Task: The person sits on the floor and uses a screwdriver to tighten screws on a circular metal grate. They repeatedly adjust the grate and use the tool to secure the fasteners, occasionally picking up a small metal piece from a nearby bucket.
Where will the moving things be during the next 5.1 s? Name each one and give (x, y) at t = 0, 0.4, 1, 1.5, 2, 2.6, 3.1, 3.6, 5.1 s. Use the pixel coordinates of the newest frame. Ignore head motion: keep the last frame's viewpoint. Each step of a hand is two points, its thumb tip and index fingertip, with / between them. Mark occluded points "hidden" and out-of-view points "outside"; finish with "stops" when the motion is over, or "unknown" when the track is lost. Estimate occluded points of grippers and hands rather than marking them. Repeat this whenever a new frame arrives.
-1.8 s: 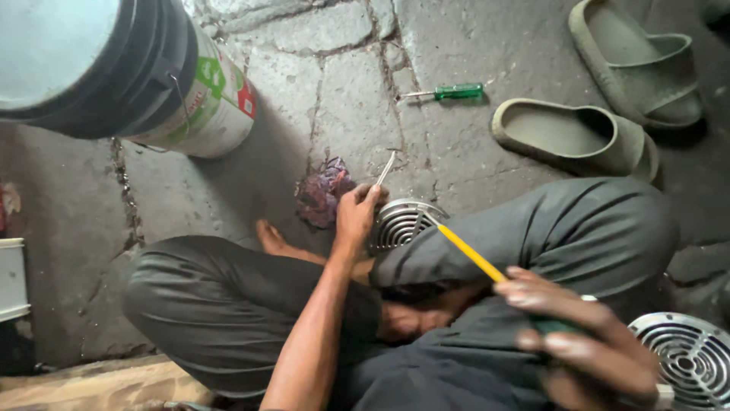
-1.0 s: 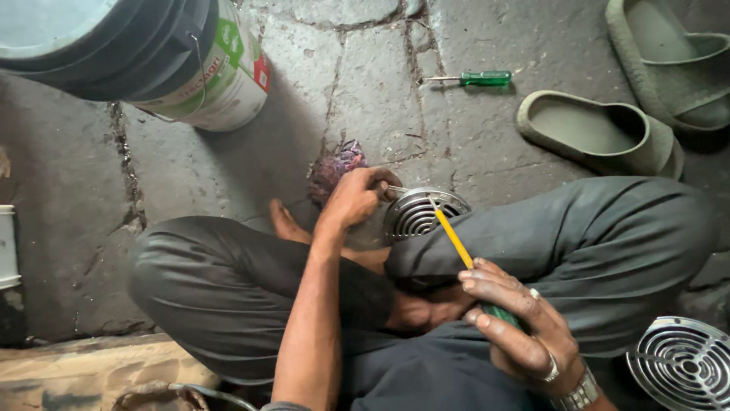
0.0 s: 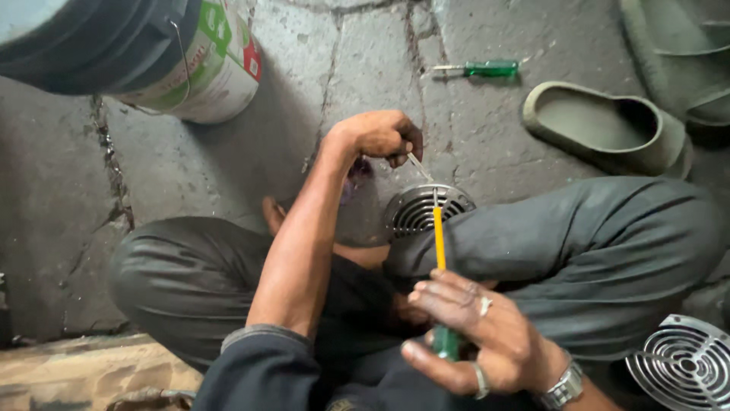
yellow-shaft screwdriver with green handle: (441, 263) (452, 253) (445, 259) (462, 258) (461, 266) (462, 271) (457, 277) (455, 271) outside
small metal wrench: (416, 164) (412, 171) (408, 176) (410, 178) (408, 194) (422, 200) hidden hidden hidden
left hand: (404, 154)/(415, 159) (395, 165)/(411, 166) (386, 180)/(409, 177) (393, 173)/(411, 172) (380, 201)/(409, 191) (418, 187)/(418, 187) (392, 204)/(416, 203) (395, 204)/(418, 200) (386, 174)/(385, 166)
right hand: (421, 337)/(410, 348) (433, 315)/(432, 326) (422, 329)/(421, 335) (474, 377)/(497, 343) (460, 358)/(491, 336) (457, 355)/(490, 341) (456, 372)/(485, 348) (461, 372)/(486, 348) outside

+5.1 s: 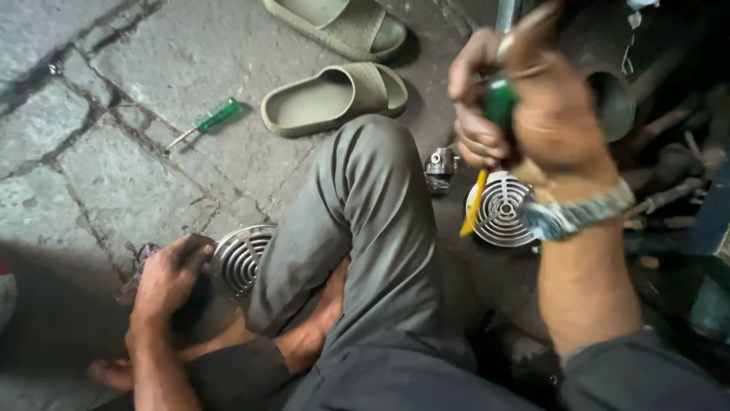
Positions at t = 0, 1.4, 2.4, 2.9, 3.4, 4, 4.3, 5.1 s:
yellow-shaft screwdriver with green handle: (484, 174) hidden hidden hidden hidden (139, 249) (216, 265) hidden
small metal wrench: hidden hidden (551, 236) hidden hidden (145, 231) (171, 243) (169, 235)
round metal horn with grate: (245, 260) (178, 193) (496, 197) hidden hidden hidden hidden hidden
round metal horn with grate: (505, 209) (499, 207) (507, 185) (512, 169) (376, 94) (160, 232) (217, 244) (204, 268)
left hand: (206, 251)/(205, 244) (138, 187)/(139, 182) (535, 239)/(521, 220) (505, 239)/(504, 231) unknown
right hand: (529, 65)/(485, 110) (509, 193)/(531, 178) (518, 196)/(521, 177) (536, 168)/(547, 130) (396, 115)/(387, 86) (201, 244)/(184, 229) (251, 286)/(228, 285) (181, 225)/(167, 217)

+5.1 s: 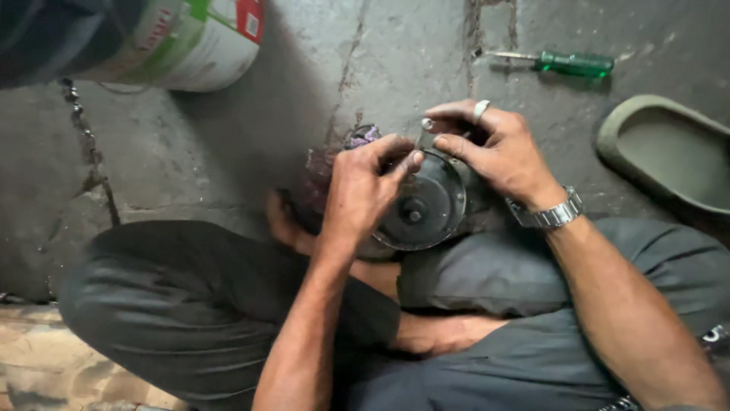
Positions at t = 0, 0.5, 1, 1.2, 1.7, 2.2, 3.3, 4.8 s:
small metal wrench: (420, 140) (457, 127) (446, 162) (445, 160) (467, 146) (459, 166) (460, 187) (444, 147)
round metal horn with grate: (417, 203) (420, 198) (416, 193) (415, 191) (415, 192) (415, 191) (401, 184) (398, 176)
left hand: (415, 157)/(408, 147) (439, 204)/(394, 152) (434, 240)/(424, 158) (442, 238)/(421, 158) (429, 236)/(432, 161) (430, 234)/(431, 158) (403, 215)/(439, 168) (436, 198)/(410, 136)
right hand: (439, 144)/(433, 121) (452, 120)/(449, 121) (447, 161)/(461, 157) (447, 162)/(464, 167) (476, 148)/(478, 155) (464, 168)/(472, 171) (462, 191)/(463, 183) (452, 152)/(456, 149)

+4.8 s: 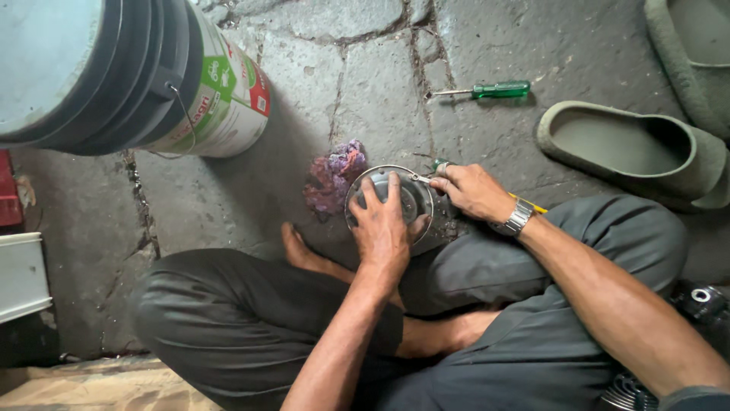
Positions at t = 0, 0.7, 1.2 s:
right hand: (433, 182)/(438, 181) (425, 184)/(431, 188) (422, 190)/(435, 202)

